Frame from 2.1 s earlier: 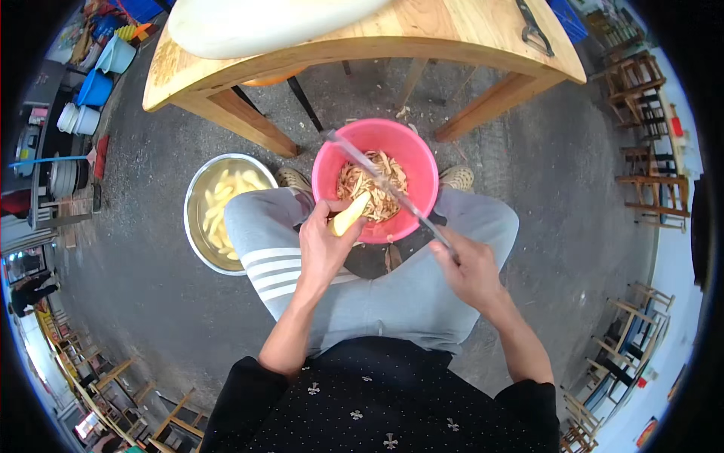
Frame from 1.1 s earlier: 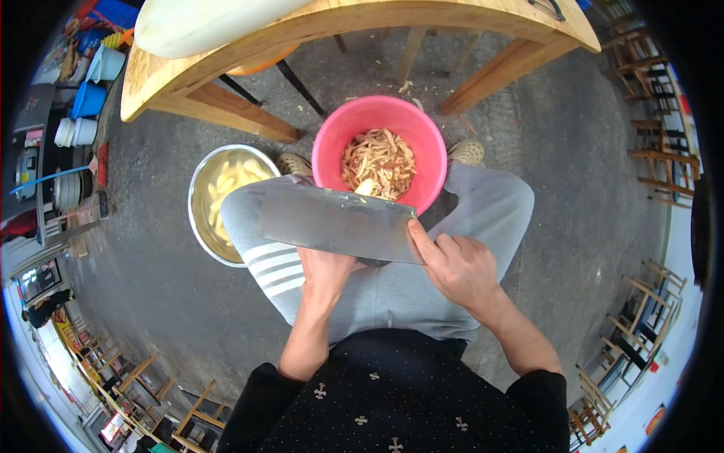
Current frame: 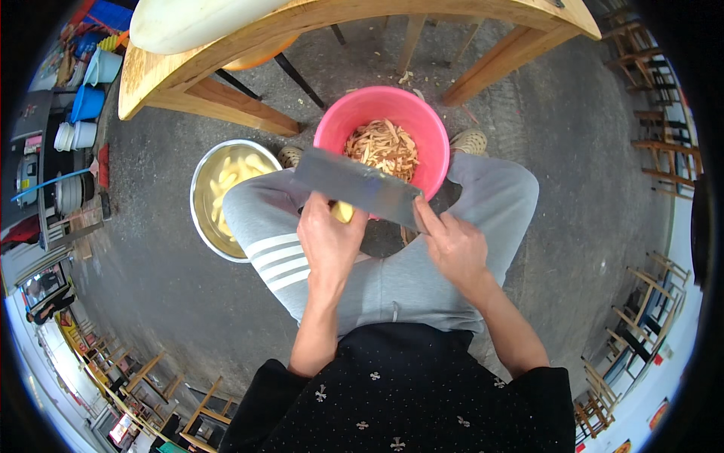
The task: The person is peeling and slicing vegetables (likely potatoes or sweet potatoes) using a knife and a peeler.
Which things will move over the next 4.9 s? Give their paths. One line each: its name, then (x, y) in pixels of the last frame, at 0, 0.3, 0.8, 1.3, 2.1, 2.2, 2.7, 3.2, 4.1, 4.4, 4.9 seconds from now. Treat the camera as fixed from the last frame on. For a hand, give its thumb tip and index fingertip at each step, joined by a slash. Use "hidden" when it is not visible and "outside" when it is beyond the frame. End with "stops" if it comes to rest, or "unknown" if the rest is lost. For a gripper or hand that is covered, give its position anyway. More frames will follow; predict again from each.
steel cleaver: (362, 188) (389, 164) (355, 199) (388, 177) (412, 184) (412, 185) (351, 209) (375, 186) (360, 210) (394, 190) (423, 179)
peeled yellow sweet potato: (344, 211) (348, 197) (341, 211) (342, 189) (339, 194) (341, 198) (307, 214) (320, 202) (319, 214) (324, 201) (312, 208)
left hand: (358, 204)/(344, 193) (363, 201)/(347, 192) (363, 208)/(353, 196) (356, 195)/(347, 182) (327, 188)/(336, 183) (331, 194)/(336, 186) (326, 206)/(320, 201) (329, 204)/(309, 207) (313, 208)/(326, 199) (297, 203)/(321, 191) (288, 204)/(315, 181)
right hand: (430, 232)/(421, 202) (423, 233)/(426, 209) (426, 252)/(423, 218) (433, 232)/(438, 212) (431, 257)/(432, 271) (436, 258)/(435, 266) (422, 268)/(426, 234) (413, 254)/(417, 225) (428, 269)/(426, 233) (431, 253)/(433, 228) (444, 247)/(445, 233)

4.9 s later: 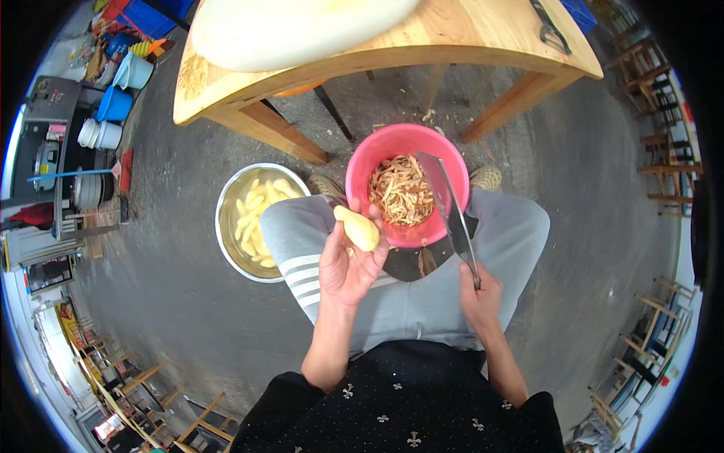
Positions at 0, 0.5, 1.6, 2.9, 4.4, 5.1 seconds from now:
steel cleaver: (448, 210) (457, 206) (374, 254) (398, 243) hidden hidden
peeled yellow sweet potato: (358, 228) (350, 231) (376, 219) (344, 250) (291, 245) (269, 235)
left hand: (337, 223)/(361, 205) (330, 235)/(346, 197) (348, 232)/(358, 206) (363, 250)/(343, 239) (293, 254)/(288, 251) (272, 233)/(271, 237)
right hand: (465, 269)/(465, 257) (471, 267)/(472, 257) (443, 281)/(445, 264) (453, 295)/(452, 267) outside outside

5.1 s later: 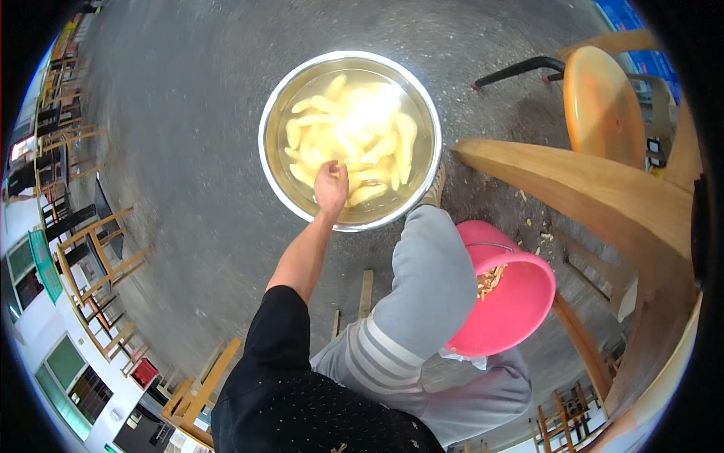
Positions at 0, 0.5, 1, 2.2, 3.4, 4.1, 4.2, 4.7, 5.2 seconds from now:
peeled yellow sweet potato: (338, 162) (341, 133) (342, 141) hidden hidden hidden hidden hidden hidden
translucent plastic bag: (469, 359) (469, 359) (469, 359) (469, 359) (468, 355) (479, 367) (475, 375) (470, 383) (473, 374)
left hand: (345, 167)/(337, 163) (358, 144)/(341, 144) (349, 153)/(341, 144) (328, 165)/(307, 134) (497, 406)/(511, 398) (482, 371)/(482, 366) (491, 385)/(489, 381) (492, 372)/(486, 368) (511, 369)/(503, 364)
right hand: (654, 376)/(655, 380) (663, 358)/(668, 359) (657, 360)/(664, 359) (483, 439)/(489, 440) (448, 375)/(446, 372) (447, 396)/(449, 393) (444, 397)/(445, 394) (453, 408)/(457, 405) (443, 403)/(446, 399)

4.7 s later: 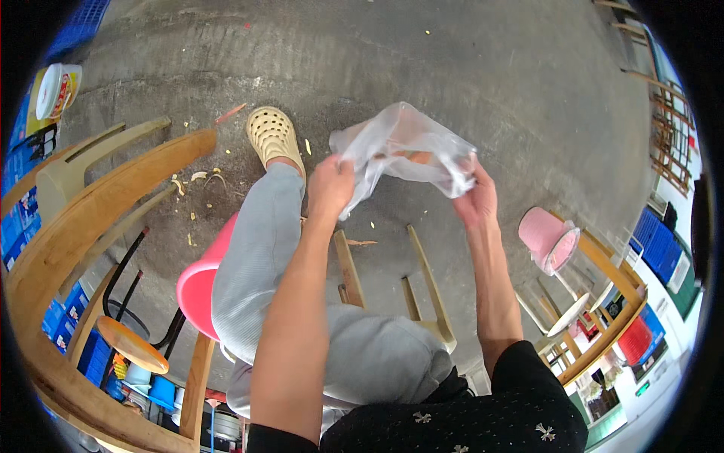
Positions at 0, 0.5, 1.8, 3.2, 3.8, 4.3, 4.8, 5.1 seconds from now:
brown-skinned sweet potato: hidden hidden hidden (356, 144) (269, 380) (249, 435) (251, 405) (250, 416)
translucent plastic bag: (402, 147) (384, 147) (371, 119) (362, 126) (347, 194) (347, 194) hidden hidden
left hand: (336, 159)/(342, 162) (299, 134)/(316, 134) (302, 118)/(310, 131) (301, 99)/(286, 107) (196, 448)/(176, 415) (254, 440)/(238, 426) (241, 408)/(240, 395) (244, 420)/(236, 407)
right hand: (472, 162)/(461, 155) (478, 159)/(467, 156) (393, 140)/(398, 129) (364, 139)/(363, 125) (286, 394)/(262, 362) outside/(247, 446) unknown

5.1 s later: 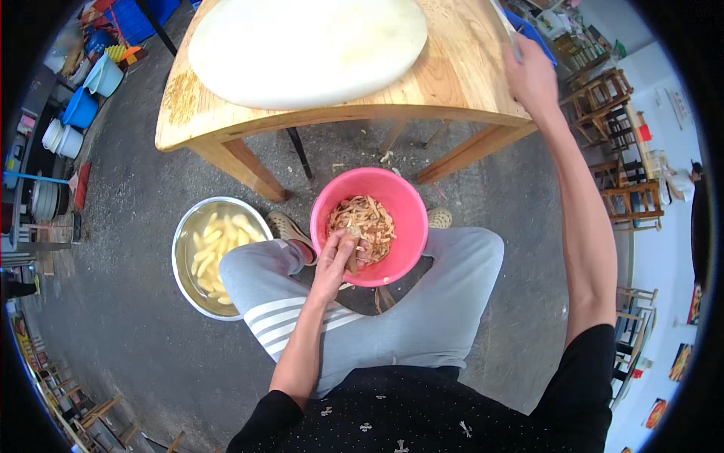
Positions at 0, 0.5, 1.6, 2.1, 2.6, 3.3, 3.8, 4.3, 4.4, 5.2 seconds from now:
steel cleaver: (503, 23) (400, 228) (349, 293) (352, 292) (356, 283) (400, 248) (449, 214) (482, 25) (464, 26) (453, 33)
brown-skinned sweet potato: (352, 248) (362, 271) (366, 262) (366, 265) (367, 263) (370, 283) (371, 275) (362, 263) (363, 265) (349, 251)
left hand: (351, 241)/(355, 231) (367, 264)/(369, 258) (370, 282)/(356, 260) (370, 281)/(359, 266) (366, 285)/(363, 281) (367, 276)/(370, 273) (355, 269)/(379, 265) (354, 250)/(366, 247) (355, 251)/(366, 248) (336, 241)/(353, 237)
right hand: (511, 45)/(516, 38) (444, 279)/(444, 262) (417, 312)/(412, 285) (416, 306)/(411, 280) (416, 304)/(411, 277) (422, 293)/(423, 277) (463, 274)/(460, 260) (509, 71)/(510, 71) (488, 61)/(492, 61) (463, 58)/(474, 43)

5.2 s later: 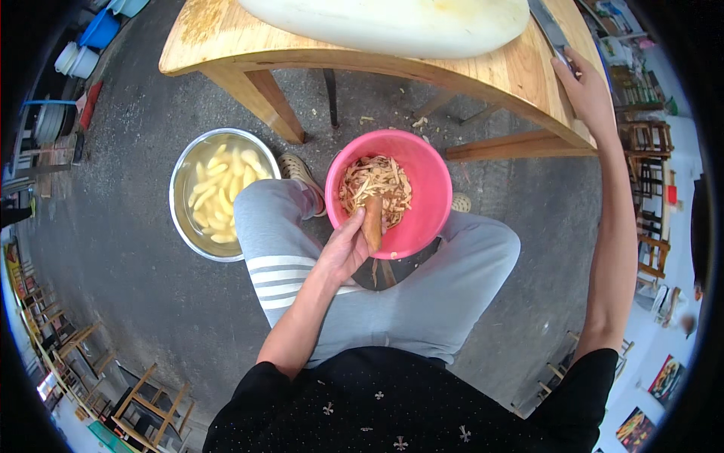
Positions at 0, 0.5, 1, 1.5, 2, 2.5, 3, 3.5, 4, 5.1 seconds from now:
steel cleaver: (550, 29) (622, 123) (415, 231) (412, 226) (431, 230) (624, 142) (577, 33) (577, 57) stops
brown-skinned sweet potato: (372, 222) (359, 213) (387, 230) (383, 233) (390, 227) (395, 234) (387, 247) (396, 236) (394, 249) (398, 260)
black peeler: (591, 101) (591, 101) (591, 101) (591, 101) (591, 101) (591, 101) (591, 101) (603, 98) (535, 220) (415, 254)
left hand: (361, 209)/(379, 208) (355, 217)/(354, 201) (390, 234)/(385, 218) (390, 236)/(385, 221) (384, 235)/(382, 210) (378, 224)/(399, 207) (375, 238)/(394, 227) (381, 219)/(406, 220) (385, 224)/(420, 225) (384, 248)/(417, 247)
right hand: (556, 60)/(568, 49) (592, 179)/(579, 177) (441, 299)/(450, 274) (435, 296)/(448, 271) (437, 289)/(438, 274) (612, 232)/(608, 199) (582, 69)/(582, 73) (611, 97)/(611, 101) (558, 208)/(553, 207) (430, 254)/(426, 245)

